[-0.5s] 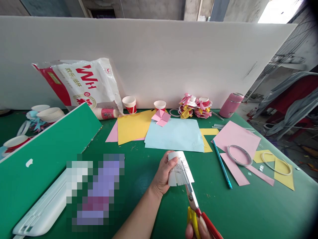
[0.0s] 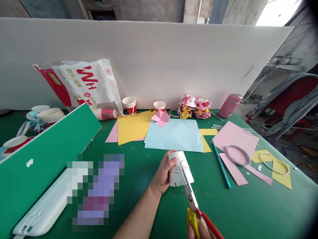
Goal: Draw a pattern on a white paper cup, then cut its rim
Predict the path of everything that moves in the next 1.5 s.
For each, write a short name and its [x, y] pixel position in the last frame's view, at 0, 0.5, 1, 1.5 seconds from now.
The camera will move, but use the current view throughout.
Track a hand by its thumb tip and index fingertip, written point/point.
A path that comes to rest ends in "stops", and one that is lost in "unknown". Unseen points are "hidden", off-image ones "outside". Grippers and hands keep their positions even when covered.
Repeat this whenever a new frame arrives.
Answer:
white paper cup: [179, 169] [174, 163] stops
scissors with red and yellow handles: hidden [224, 213] [236, 177] [232, 167]
left hand: [176, 158]/[177, 155] [169, 150]/[171, 149] [171, 151]/[172, 150] [170, 151]/[174, 150]

